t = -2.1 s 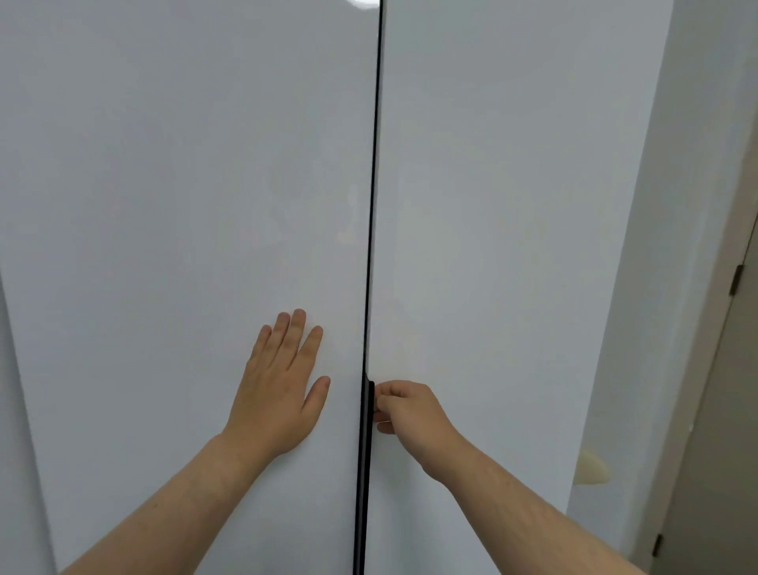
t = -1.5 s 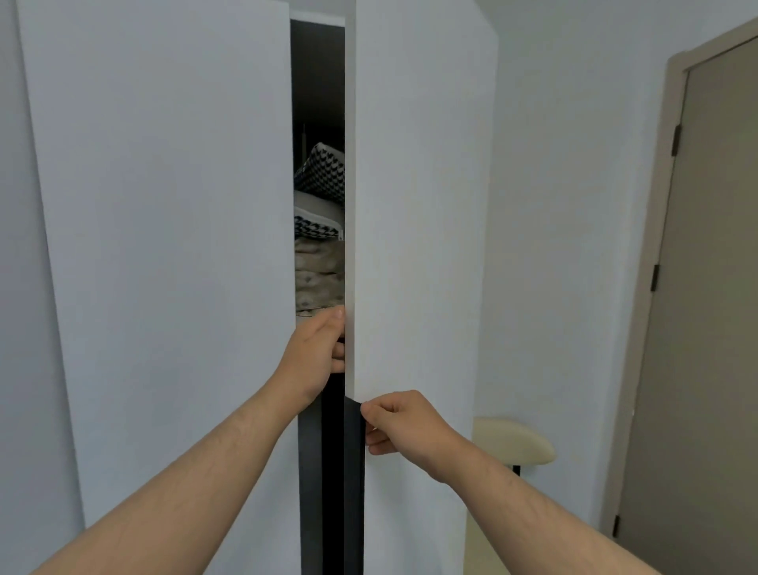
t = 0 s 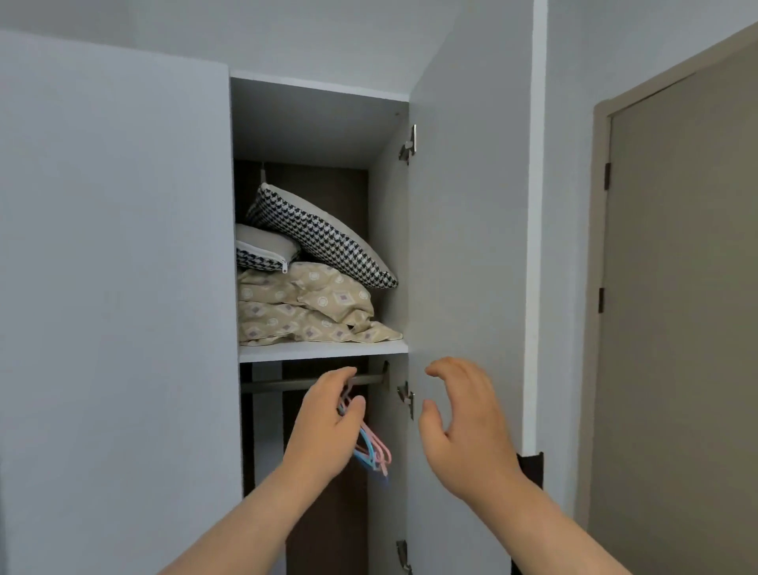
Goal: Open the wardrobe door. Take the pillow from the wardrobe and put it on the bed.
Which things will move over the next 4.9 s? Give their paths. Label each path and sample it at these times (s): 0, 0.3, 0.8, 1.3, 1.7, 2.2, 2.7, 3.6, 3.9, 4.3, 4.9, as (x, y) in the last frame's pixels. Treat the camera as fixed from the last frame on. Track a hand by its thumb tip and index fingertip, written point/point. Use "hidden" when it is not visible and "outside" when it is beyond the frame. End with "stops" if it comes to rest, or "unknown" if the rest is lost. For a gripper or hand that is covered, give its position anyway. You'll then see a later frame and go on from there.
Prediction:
white wardrobe door: (118, 314) (118, 314) (109, 290) (115, 264) (43, 255) outside outside (38, 218) stops
grey and houndstooth pillow: (322, 235) (322, 235) (322, 235) (322, 235) (322, 235) (322, 235) (322, 235) (322, 235) (321, 236) (332, 245) (329, 265)
left hand: (360, 396)/(359, 363) (238, 358)/(222, 325) (242, 333)/(213, 290) (212, 345)/(191, 287) (109, 381)/(83, 303) outside outside (259, 265)/(256, 248) (278, 203)/(264, 192) (296, 185)/(282, 187) (271, 221)/(256, 219)
right hand: (426, 400)/(422, 368) (312, 391)/(306, 364) (276, 348)/(283, 346) (277, 346)/(282, 344) (142, 323)/(123, 318) outside outside (320, 279)/(323, 268) (350, 255)/(366, 244) (361, 231)/(371, 233) (347, 254)/(350, 262)

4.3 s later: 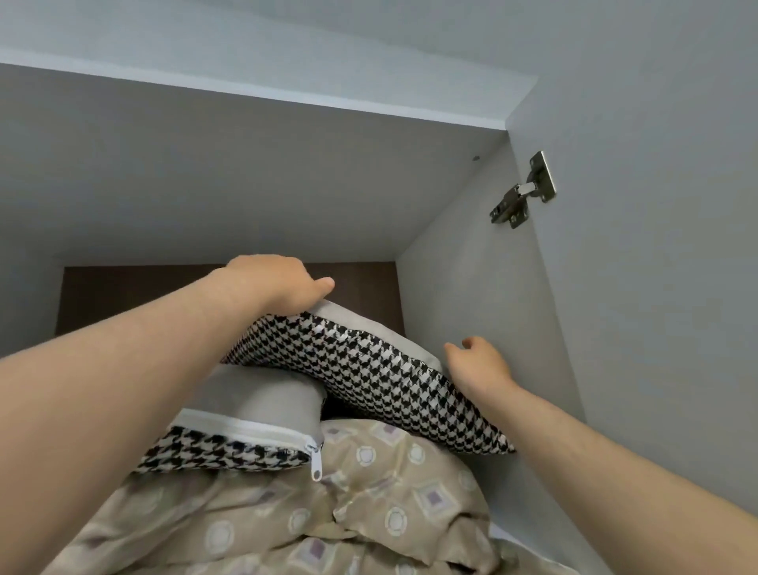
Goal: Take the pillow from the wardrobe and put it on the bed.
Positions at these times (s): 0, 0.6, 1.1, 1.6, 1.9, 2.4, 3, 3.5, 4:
grey and houndstooth pillow: (373, 370) (366, 402) (365, 373) (227, 404) outside hidden hidden hidden hidden
left hand: (331, 276)/(301, 286) (282, 348)/(254, 346) (264, 308)/(247, 302) outside unknown
right hand: (449, 345)/(459, 346) (413, 387)/(414, 398) (438, 351)/(460, 361) (422, 364)/(444, 369) (385, 480)/(420, 407) unknown

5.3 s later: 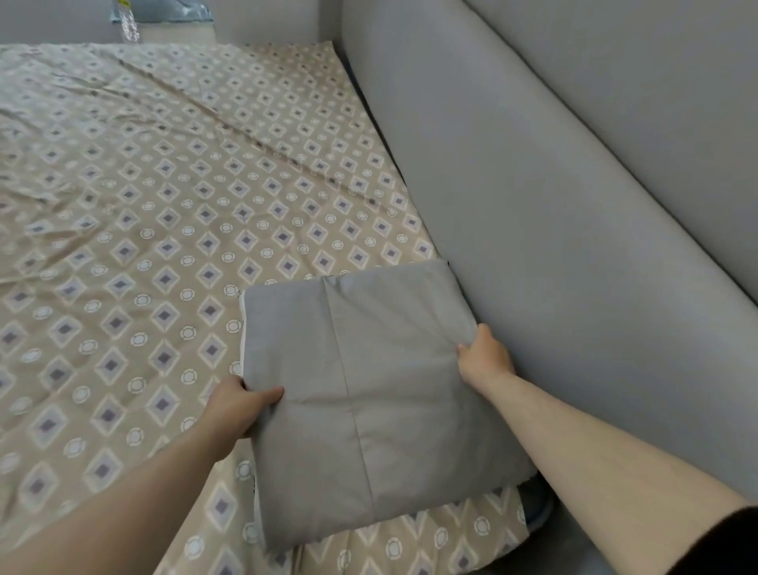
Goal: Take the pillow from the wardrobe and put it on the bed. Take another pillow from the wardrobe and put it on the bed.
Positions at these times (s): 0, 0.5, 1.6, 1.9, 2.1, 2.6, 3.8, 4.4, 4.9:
grey and houndstooth pillow: (373, 401) (437, 428) stops
left hand: (281, 391)/(266, 391) (297, 237)/(270, 214) unknown
right hand: (461, 344)/(476, 338) (470, 259)/(488, 230) unknown

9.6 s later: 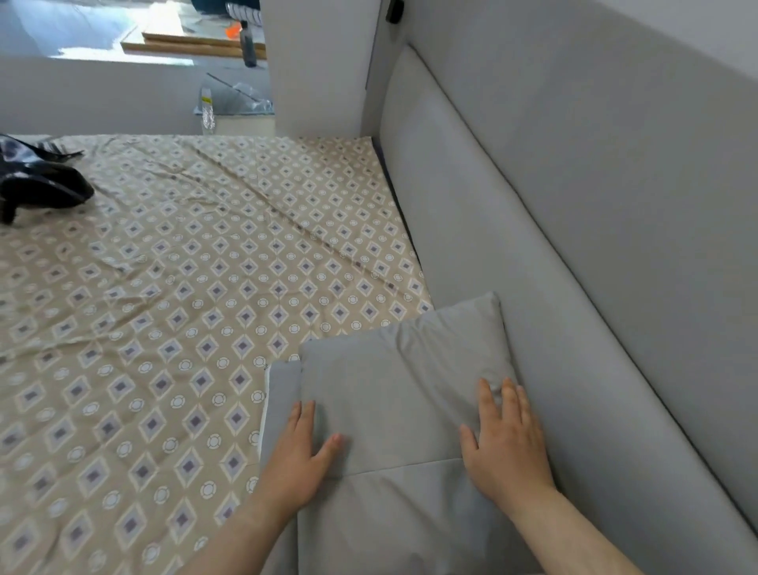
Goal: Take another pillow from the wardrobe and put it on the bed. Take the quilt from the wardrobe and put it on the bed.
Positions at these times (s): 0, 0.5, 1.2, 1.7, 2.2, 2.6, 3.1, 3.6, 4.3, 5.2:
grey and houndstooth pillow: (403, 451) (441, 562) hidden hidden hidden hidden hidden hidden hidden hidden
left hand: (337, 428)/(306, 393) (287, 281)/(300, 230) unknown
right hand: (462, 424)/(484, 379) outside unknown

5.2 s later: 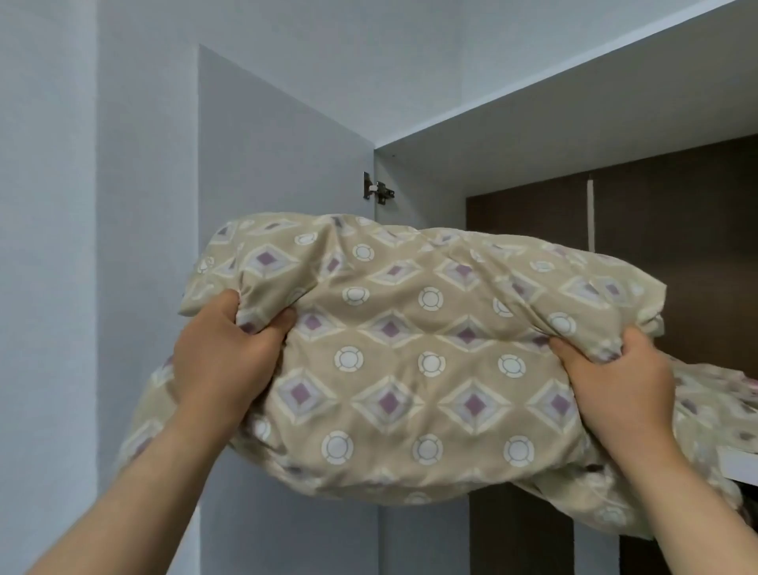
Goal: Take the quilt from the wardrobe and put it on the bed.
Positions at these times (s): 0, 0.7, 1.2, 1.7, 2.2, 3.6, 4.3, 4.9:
right hand: (550, 337)/(589, 348) outside unknown

